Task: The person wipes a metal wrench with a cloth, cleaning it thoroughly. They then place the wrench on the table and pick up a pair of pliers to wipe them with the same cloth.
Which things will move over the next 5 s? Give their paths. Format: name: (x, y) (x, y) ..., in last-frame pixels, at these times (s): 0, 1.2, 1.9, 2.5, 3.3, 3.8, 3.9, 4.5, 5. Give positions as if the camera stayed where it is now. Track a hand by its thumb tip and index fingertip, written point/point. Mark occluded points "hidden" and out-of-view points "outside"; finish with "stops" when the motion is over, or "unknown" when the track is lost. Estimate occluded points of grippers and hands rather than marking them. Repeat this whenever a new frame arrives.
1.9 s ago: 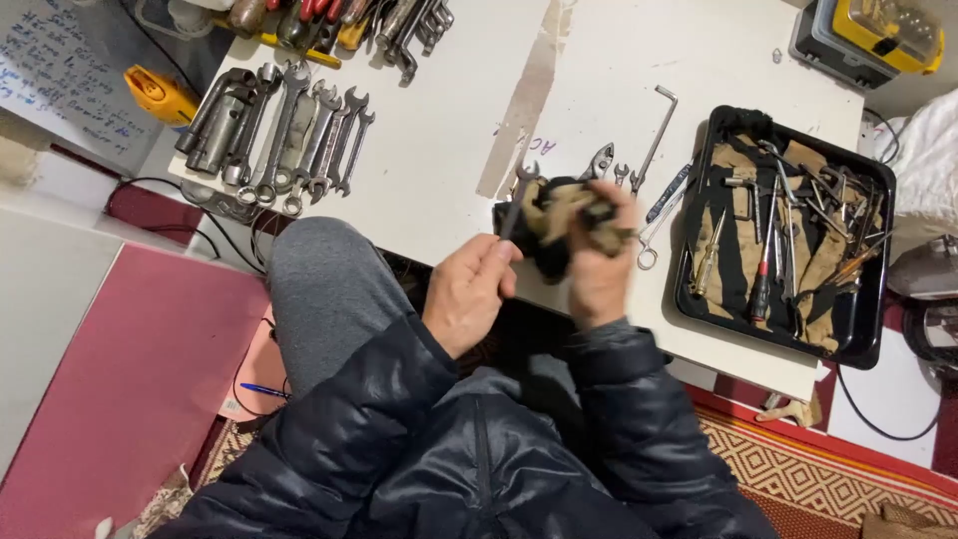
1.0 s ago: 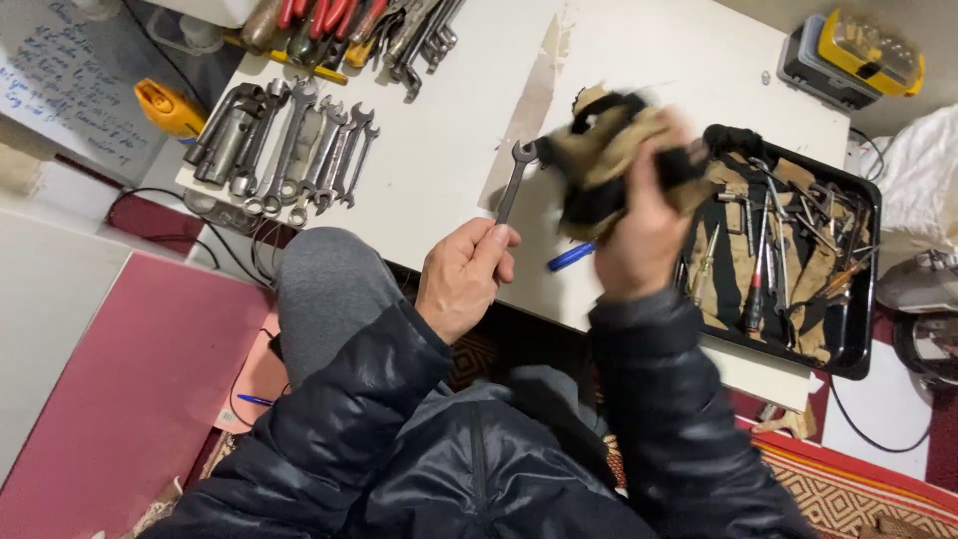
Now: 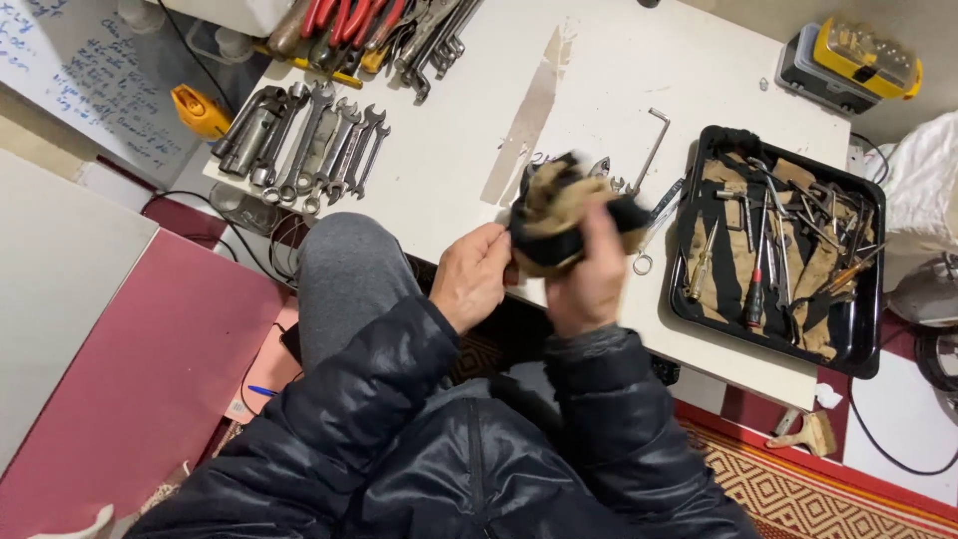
dark metal wrench: hidden (594, 165) (600, 153) (605, 167) (602, 173) (599, 159) (620, 142) (607, 159) (608, 171)
black and tan striped cloth: (566, 214) (624, 154) (654, 146) (634, 138) (639, 146) (645, 173) (613, 180) (636, 144) (643, 150)
left hand: (498, 233)/(511, 261) (588, 163)/(607, 161) (583, 158)/(593, 150) (587, 167)/(603, 164) (587, 169)/(603, 167) (580, 159)/(599, 155) (577, 164)/(598, 157) (585, 163)/(604, 154) (592, 172)/(611, 162)
right hand: (600, 204)/(583, 193) (613, 156)/(654, 108) (698, 121)/(694, 106) (637, 119)/(640, 106) (619, 132)/(642, 120) (647, 154)/(661, 144) (594, 169)/(610, 146) (641, 116)/(655, 108) (641, 131)/(661, 131)

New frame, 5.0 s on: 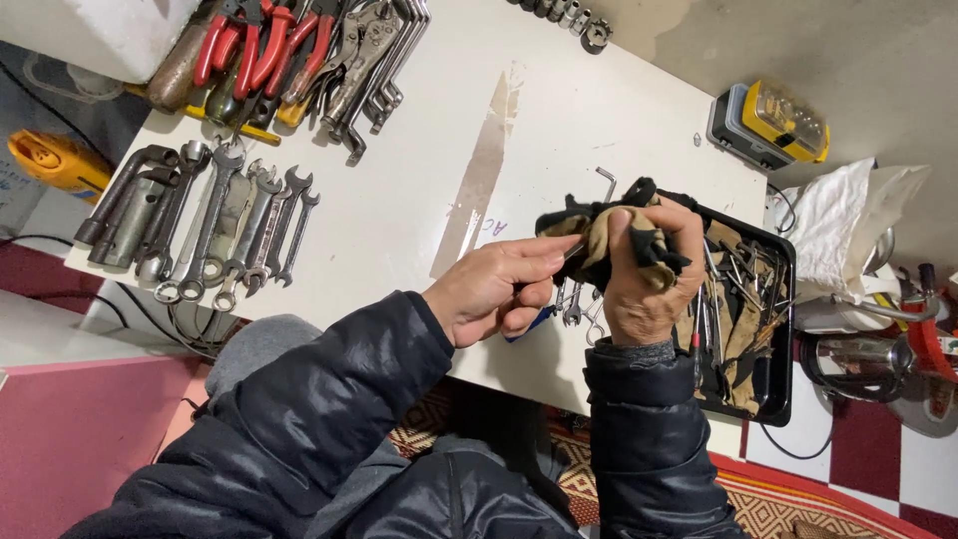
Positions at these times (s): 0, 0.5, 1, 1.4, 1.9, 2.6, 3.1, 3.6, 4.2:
dark metal wrench: (572, 249) (581, 247) (569, 240) (567, 254) (553, 225) (523, 206) (547, 199) (544, 202) (521, 221)
black and tan striped cloth: (614, 235) (632, 252) (640, 244) (619, 250) (629, 249) (581, 231) (532, 243) (524, 254) (595, 232)
left hand: (556, 256)/(573, 232) (560, 261)/(571, 245) (548, 245)/(568, 256) (552, 254)/(572, 266) (550, 236)/(554, 238) (536, 214)/(532, 223) (506, 208)/(532, 239) (500, 191)/(527, 239) (489, 193)/(530, 221)
right hand: (612, 212)/(634, 214) (647, 211)/(658, 213) (671, 219)/(684, 198) (600, 231)/(622, 208) (672, 230)/(671, 210) (619, 231)/(639, 212) (526, 231)/(534, 207) (521, 234)/(527, 219) (632, 204)/(635, 195)

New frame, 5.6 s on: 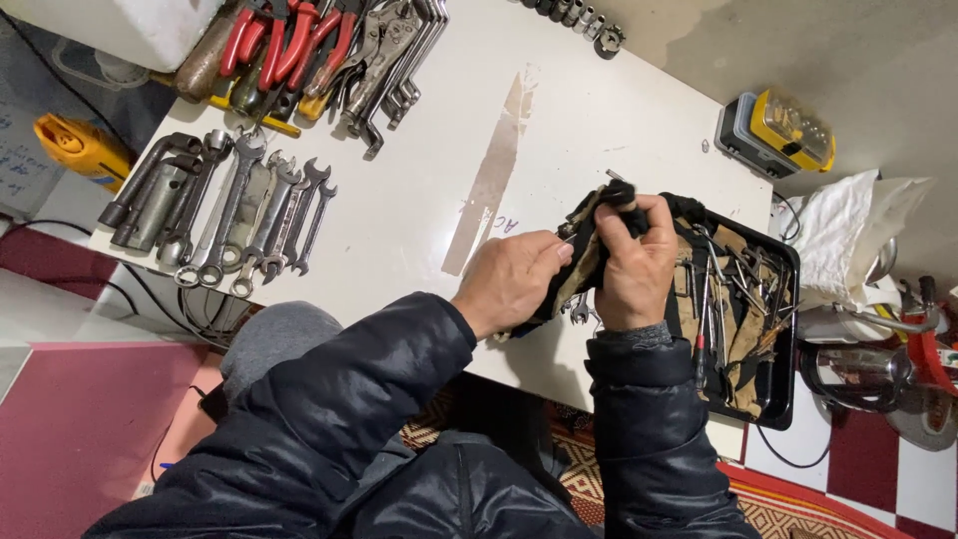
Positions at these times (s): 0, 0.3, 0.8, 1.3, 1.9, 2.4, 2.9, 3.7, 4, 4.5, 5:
dark metal wrench: (569, 241) (570, 233) (568, 249) (571, 229) (576, 246) (568, 209) (570, 209) (577, 232) (574, 219) (579, 236) (584, 229)
black and tan striped cloth: (596, 240) (619, 226) (595, 244) (619, 227) (597, 241) (592, 236) (638, 228) (602, 235) (617, 234) (605, 235) (623, 245)
left hand: (560, 246)/(564, 270) (554, 241)/(557, 266) (557, 250)/(553, 278) (554, 234)/(552, 262) (568, 247)/(564, 274) (553, 216)/(557, 248) (557, 215)/(566, 242) (570, 239)/(575, 258) (558, 225)/(568, 251) (568, 235)/(579, 265) (567, 233)/(577, 263)
right hand: (602, 207)/(616, 205) (658, 194)/(662, 197) (585, 232)/(591, 222) (665, 204)/(664, 203) (608, 214)/(616, 199) (614, 231)/(618, 211) (728, 231)/(715, 197) (624, 195)/(629, 187) (666, 198)/(666, 191) (624, 202)/(627, 194) (684, 213)/(680, 195)

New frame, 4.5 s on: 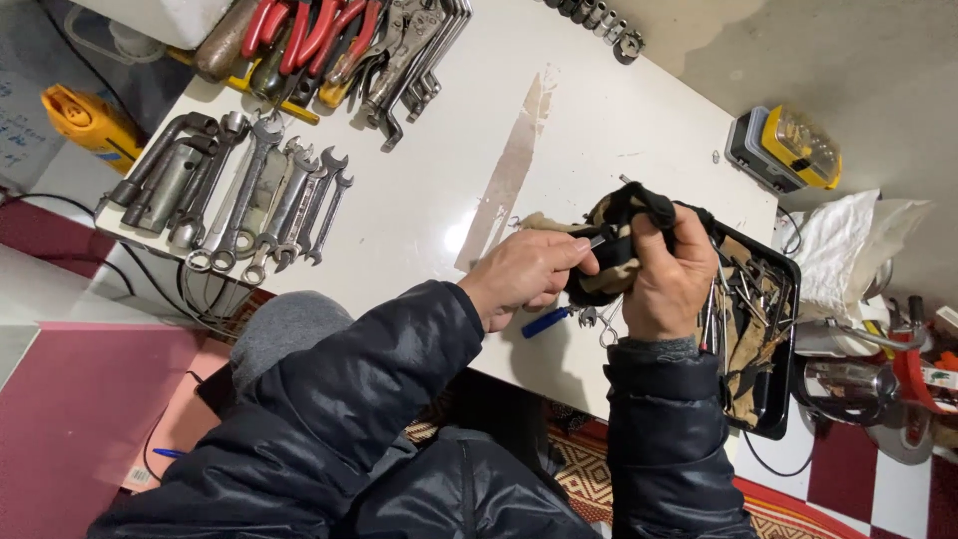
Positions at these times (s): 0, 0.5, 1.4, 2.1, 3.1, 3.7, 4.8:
black and tan striped cloth: (620, 243) (637, 253) (628, 262) (619, 255) (628, 261) (587, 264) (610, 255)
left hand: (584, 242)/(592, 271) (583, 240)/(590, 269) (576, 244)/(570, 271) (587, 262)/(585, 281) (573, 235)/(580, 266) (582, 239)/(575, 280) (576, 255)/(580, 281)
right hand: (641, 211)/(645, 203) (701, 225)/(698, 207) (685, 213)/(677, 213) (647, 219)/(652, 208) (680, 226)/(683, 215) (600, 243)/(610, 225) (640, 215)/(636, 224)

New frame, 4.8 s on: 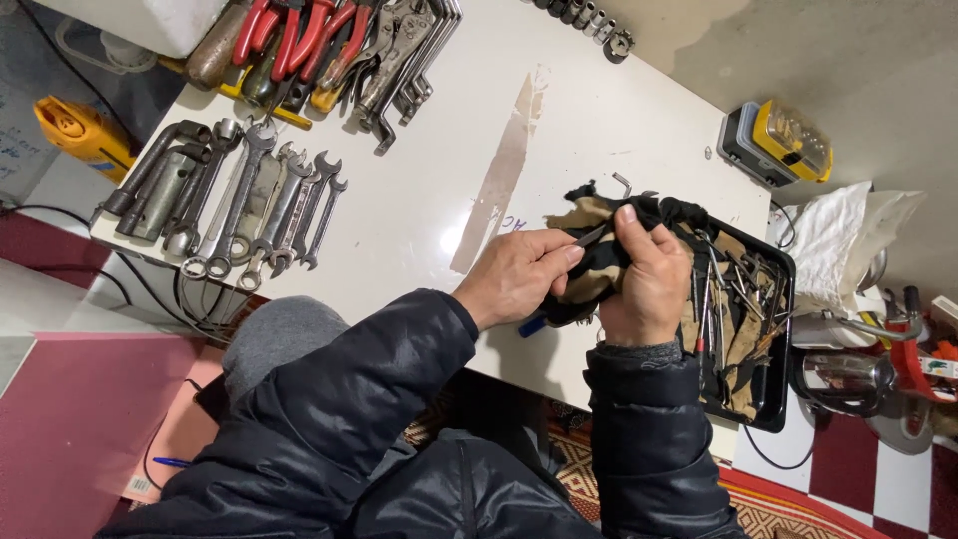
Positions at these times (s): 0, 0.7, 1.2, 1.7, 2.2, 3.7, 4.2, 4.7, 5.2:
dark metal wrench: (587, 240) (587, 205) (602, 214) (598, 213) (602, 207) (592, 198) (547, 130) (576, 129) (556, 158)
black and tan striped cloth: (606, 252) (626, 239) (626, 248) (611, 254) (619, 255) (538, 290) (535, 263) (521, 284) (622, 238)
left hand: (573, 251)/(577, 278) (567, 230)/(573, 240) (576, 238)/(590, 246) (579, 241)/(584, 244) (574, 234)/(587, 239) (566, 221)/(580, 229) (527, 172)/(543, 178) (540, 172)/(555, 182) (531, 184)/(544, 195)
right hand: (637, 211)/(632, 220) (660, 237)/(646, 239) (688, 232)/(671, 230) (692, 246)/(633, 212) (663, 236)/(638, 241) (550, 295)/(581, 246) (563, 341)/(570, 350) (562, 332)/(592, 291) (668, 236)/(656, 212)

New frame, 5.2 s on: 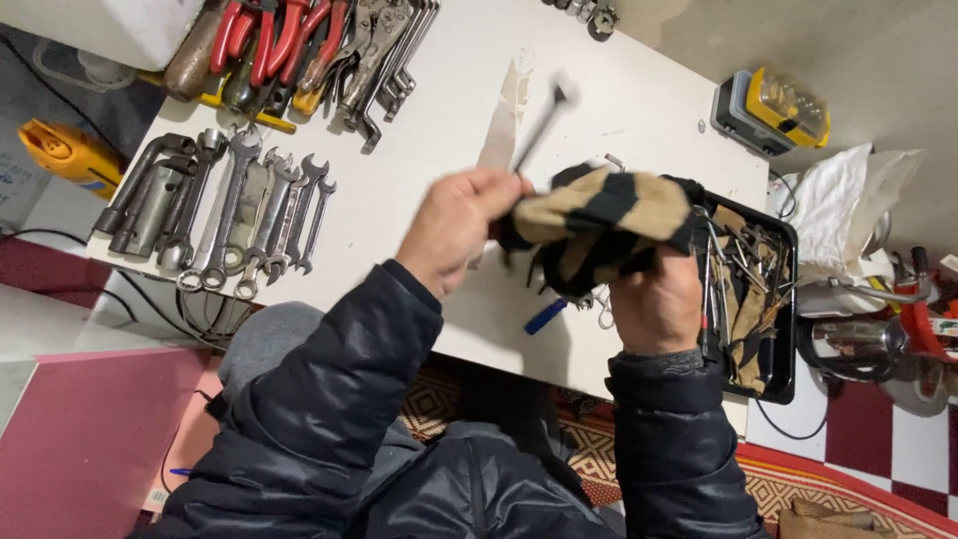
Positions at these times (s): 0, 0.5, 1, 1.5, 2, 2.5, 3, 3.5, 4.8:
dark metal wrench: (530, 145) (553, 162) (578, 180) (602, 199) (589, 217) (575, 235) (584, 247) (561, 237) hidden
black and tan striped cloth: (602, 222) (554, 237) (589, 213) (615, 245) (598, 214) (657, 207) (621, 207) (607, 209) (586, 237)
left hand: (506, 174)/(522, 184) (557, 242)/(576, 253) (563, 253)/(566, 284) (560, 243)/(575, 261) (561, 258)/(562, 295) (551, 252)/(559, 275) (569, 253)/(571, 279) (547, 247)/(542, 270) (536, 243)/(534, 264)
right hand: (647, 216)/(633, 192) (562, 275)/(552, 258) (619, 213)/(617, 203) (610, 256)/(608, 248) (605, 209)/(625, 189) (646, 224)/(659, 223) (638, 197)/(640, 179) (571, 223)/(575, 212) (701, 234)/(579, 188)

